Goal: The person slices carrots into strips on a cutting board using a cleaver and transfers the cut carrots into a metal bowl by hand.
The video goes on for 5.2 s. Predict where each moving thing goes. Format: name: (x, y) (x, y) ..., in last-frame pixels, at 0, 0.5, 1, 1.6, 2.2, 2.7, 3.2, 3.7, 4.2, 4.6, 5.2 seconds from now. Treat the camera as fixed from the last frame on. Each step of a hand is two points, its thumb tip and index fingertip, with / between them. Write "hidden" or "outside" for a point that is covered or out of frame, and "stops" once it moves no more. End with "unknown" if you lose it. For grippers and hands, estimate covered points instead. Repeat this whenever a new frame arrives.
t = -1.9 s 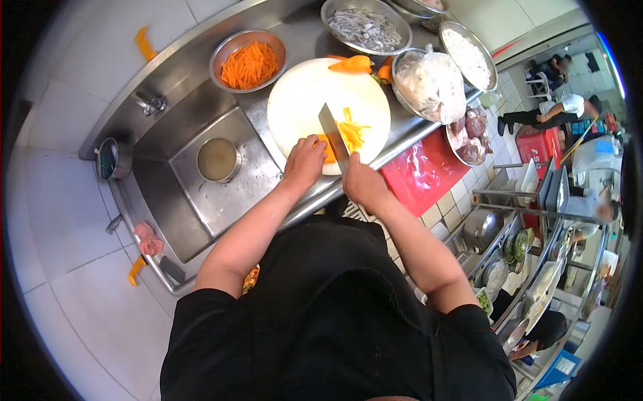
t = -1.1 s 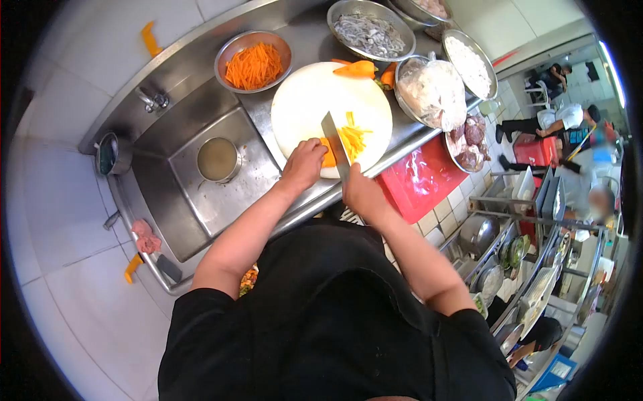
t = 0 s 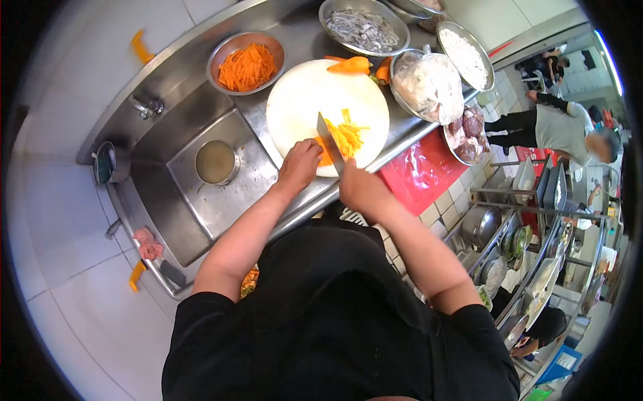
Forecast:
steel cleaver with wooden handle: (331, 144) (331, 154) (329, 146) (327, 139) (328, 153) (324, 138) (322, 135) (324, 147) (326, 157) (324, 154) (320, 142)
left hand: (321, 155)/(321, 148) (319, 156)/(316, 149) (319, 155)/(316, 150) (316, 158)/(317, 152) (315, 160)/(317, 152) (316, 160)/(316, 152) (315, 160)/(314, 154) (313, 158)/(314, 152) (312, 159)/(313, 153) (312, 157)/(313, 153) (308, 151)/(309, 147)
right hand: (349, 178)/(351, 169) (345, 188)/(352, 180) (347, 182)/(350, 172) (341, 163)/(349, 158) (346, 187)/(349, 180) (345, 169)/(350, 161) (339, 163)/(347, 156) (344, 179)/(347, 170) (346, 189)/(349, 184) (343, 184)/(345, 178) (340, 174)/(342, 164)

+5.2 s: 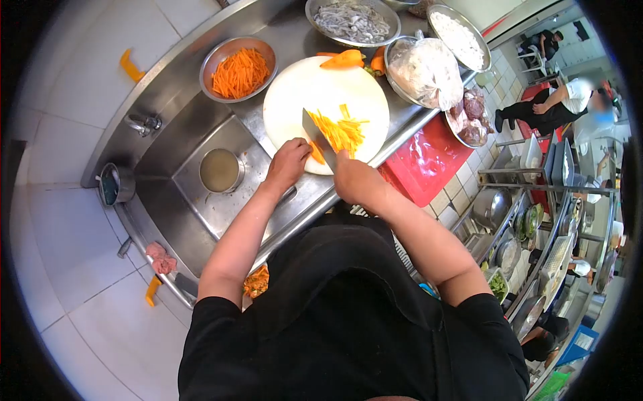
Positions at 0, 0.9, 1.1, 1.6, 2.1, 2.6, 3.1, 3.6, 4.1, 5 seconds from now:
steel cleaver with wooden handle: (320, 141) (321, 139) (322, 147) (325, 157) (325, 155) (322, 146) (318, 140) (320, 148) (322, 160) (321, 157)
right hand: (344, 171)/(345, 161) (347, 167)/(349, 162) (348, 176)/(350, 171) (348, 188)/(351, 180) (346, 188)/(348, 182) (346, 178)/(349, 171) (344, 167)/(345, 161) (343, 175)/(345, 171) (344, 191)/(346, 184) (347, 186)/(347, 180)

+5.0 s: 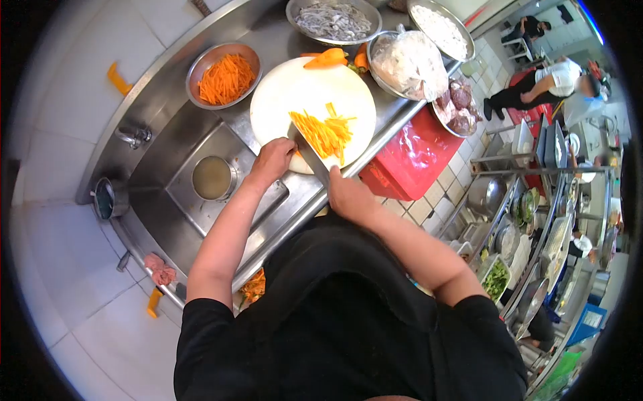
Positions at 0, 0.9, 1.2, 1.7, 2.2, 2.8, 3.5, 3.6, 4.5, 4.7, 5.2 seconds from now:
steel cleaver with wooden handle: (310, 156) (303, 142) (311, 154) (341, 133) (351, 151) (377, 125) (341, 142) (336, 142) (253, 68) stops
bunch of carrot slices and strips: (323, 134) (323, 133) (324, 133) (323, 136) (331, 128) (333, 130) (318, 119) (314, 117) (224, 62) hidden hidden
left hand: (292, 148)/(294, 146) (293, 148)/(294, 145) (292, 148)/(295, 145) (292, 119)/(282, 103) (340, 136)/(317, 104) (352, 149)/(318, 114) (341, 125)/(320, 104) (333, 124)/(316, 105) (222, 65)/(215, 60) (238, 47)/(226, 38) (214, 54)/(202, 45)
right hand: (338, 183)/(338, 177) (331, 168)/(334, 163) (336, 180)/(338, 176) (368, 158)/(371, 146) (377, 166)/(379, 154) (396, 144)/(394, 145) (352, 148)/(353, 149) (345, 151)/(347, 153) (261, 67)/(265, 72) (259, 68)/(263, 74) (277, 75)/(284, 79)

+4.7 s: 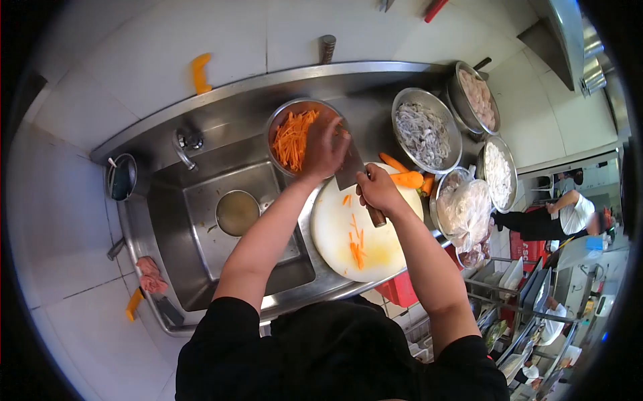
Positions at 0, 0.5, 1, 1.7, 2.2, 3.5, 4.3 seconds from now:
steel cleaver with wooden handle: (347, 163) (358, 176) (409, 236) (386, 272) (367, 264) (397, 264) (395, 275)
left hand: (346, 133)/(339, 114) (314, 116)/(308, 97) (355, 210)/(361, 201) (356, 243)/(360, 238) (370, 252)/(372, 231) (341, 254)/(343, 249) (391, 194)/(393, 175)
right hand: (357, 172)/(356, 177) (376, 200)/(380, 208) (414, 262)/(412, 267) (389, 294)/(386, 296) (367, 284)/(365, 285) (398, 287)/(396, 288) (396, 298)/(393, 296)

